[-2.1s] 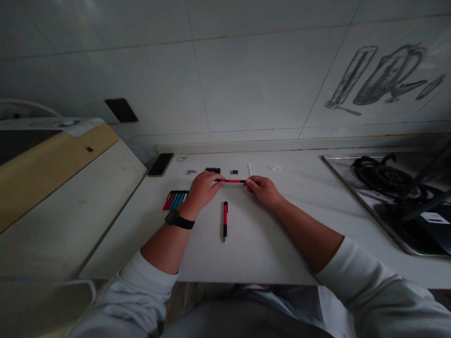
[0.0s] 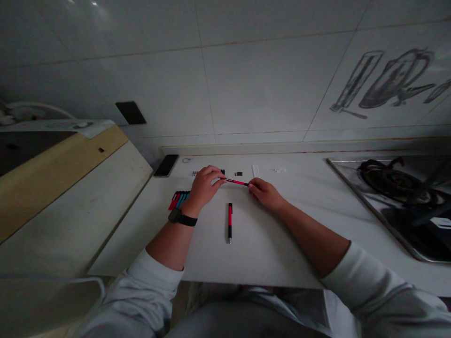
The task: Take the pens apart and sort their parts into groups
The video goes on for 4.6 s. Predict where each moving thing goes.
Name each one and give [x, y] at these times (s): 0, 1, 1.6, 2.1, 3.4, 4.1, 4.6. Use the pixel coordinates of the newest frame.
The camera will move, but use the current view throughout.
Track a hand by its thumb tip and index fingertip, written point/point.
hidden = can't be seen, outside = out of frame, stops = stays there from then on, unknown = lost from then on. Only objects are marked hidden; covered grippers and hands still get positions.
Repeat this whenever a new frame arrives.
red pen barrel: [234, 181] [236, 183] [228, 183] [230, 185] [200, 204] [195, 204] [196, 201]
black pen grip: [249, 185] [253, 188] stops
left hand: [226, 181]/[226, 179] [228, 183]/[228, 181] [219, 179]/[222, 177] [224, 181]/[226, 176] [206, 194]/[206, 193] [201, 195]/[200, 194] [209, 187]/[207, 188]

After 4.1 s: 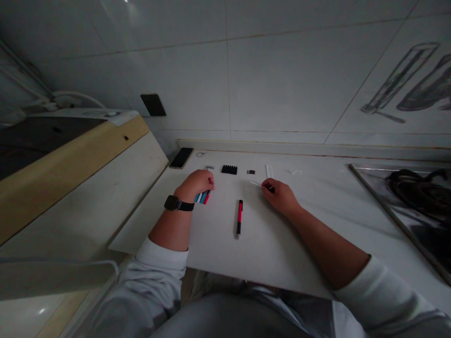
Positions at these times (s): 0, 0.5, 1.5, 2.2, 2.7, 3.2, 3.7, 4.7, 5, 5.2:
black pen grip: [270, 189] [269, 186] [246, 188] [240, 184] [238, 182] stops
white ink refill: [256, 183] [256, 180] [263, 181] [282, 165] [273, 173] stops
left hand: [212, 189]/[212, 188] [221, 182]/[219, 183] [249, 190]/[253, 186] [246, 185]/[247, 185] [244, 183]/[244, 183] [243, 181]/[242, 182] stops
right hand: [264, 189]/[262, 189] [262, 186]/[260, 186] [265, 180]/[266, 183] [278, 168]/[278, 166] [276, 173]/[274, 172] [276, 175]/[273, 174] [274, 175]/[271, 173] [300, 159]/[299, 159] [300, 173]/[298, 173] [301, 175]/[299, 174]

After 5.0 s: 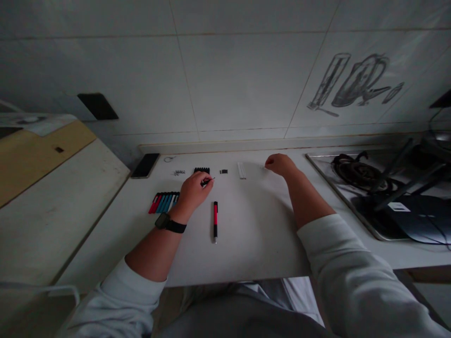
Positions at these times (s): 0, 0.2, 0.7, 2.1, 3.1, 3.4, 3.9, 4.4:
black pen grip: [206, 182] [207, 183] [207, 184] [205, 179] [212, 187] [218, 189] [224, 181] [223, 182]
left hand: [212, 181]/[212, 182] [213, 182]/[212, 183] [213, 183]/[212, 183] [211, 179]/[211, 178] [219, 190]/[217, 180] [221, 194]/[222, 183] [218, 184]/[218, 185] [218, 182]/[213, 192]
right hand: [268, 167]/[267, 167] [269, 168]/[268, 168] [269, 167]/[268, 167] [231, 166]/[230, 167] [220, 177]/[223, 184] [222, 187]/[226, 195] [227, 178]/[230, 189] [226, 180]/[228, 188]

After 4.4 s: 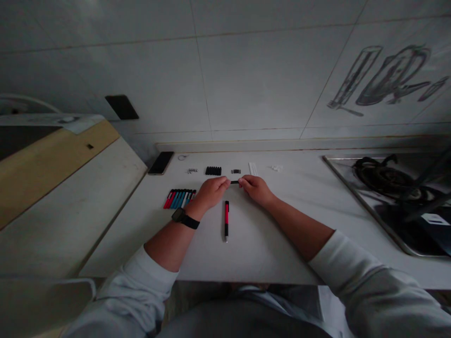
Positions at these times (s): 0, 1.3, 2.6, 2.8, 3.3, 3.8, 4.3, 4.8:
black pen grip: [235, 182] [234, 180] [233, 184] [233, 185] [233, 185] [235, 186] [232, 181] [223, 170]
silver pen tip: [229, 182] [226, 179] [196, 171] [195, 171] [194, 171] hidden hidden hidden
left hand: [230, 182]/[225, 191] [225, 180]/[226, 180] [192, 169]/[195, 170] unknown
right hand: [239, 180]/[240, 188] [238, 182]/[237, 186] [236, 185]/[236, 186] [236, 185]/[235, 186] [236, 186]/[236, 187] [239, 186]/[236, 178] [238, 181]/[238, 173] [239, 181]/[237, 177]

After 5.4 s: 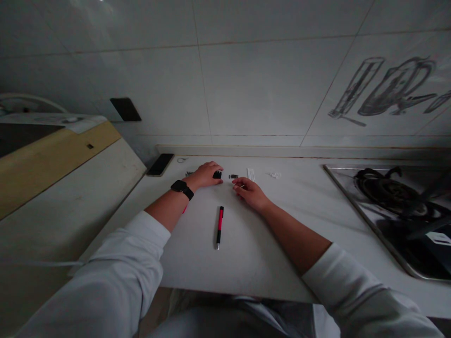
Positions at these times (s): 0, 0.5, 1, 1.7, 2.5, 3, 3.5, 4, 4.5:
red pen barrel: [221, 222] [226, 225] [233, 216] [229, 189] [224, 188] stops
black pen grip: [218, 237] [229, 236] [235, 230] [245, 193] [242, 189] [242, 189] [244, 191] stops
left hand: [221, 181]/[224, 172] [223, 174]/[226, 157] [223, 192]/[229, 190] [222, 188]/[223, 186] [223, 188]/[224, 188] stops
right hand: [234, 187]/[233, 184] [217, 220]/[222, 219] [230, 215]/[230, 207] [239, 195]/[235, 193] [241, 189]/[239, 193] [239, 191]/[239, 192] [238, 193]/[237, 193] stops

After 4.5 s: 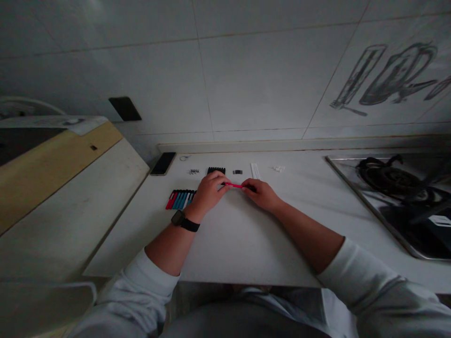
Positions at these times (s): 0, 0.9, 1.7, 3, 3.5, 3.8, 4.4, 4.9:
red pen barrel: [233, 185] [232, 191] [195, 204] [197, 202] [197, 202] [197, 202] hidden hidden
black pen grip: [250, 188] [253, 188] [253, 188] [250, 188] [236, 190] [231, 190] [226, 186] [224, 187]
white ink refill: hidden [240, 184] [239, 185] [241, 177] [247, 182] [251, 184] [249, 181] [268, 165]
left hand: [232, 186]/[231, 184] [233, 190]/[233, 187] [206, 191]/[206, 193] [218, 186]/[219, 186] [237, 194]/[237, 191] [235, 192]/[239, 189] [231, 188]/[232, 187] [229, 188]/[230, 188]
right hand: [243, 189]/[241, 190] [247, 189]/[245, 190] [247, 189]/[246, 190] [244, 183]/[244, 186] [241, 187]/[244, 187] [241, 187]/[243, 188] [245, 182]/[247, 182] [265, 166]/[264, 163]

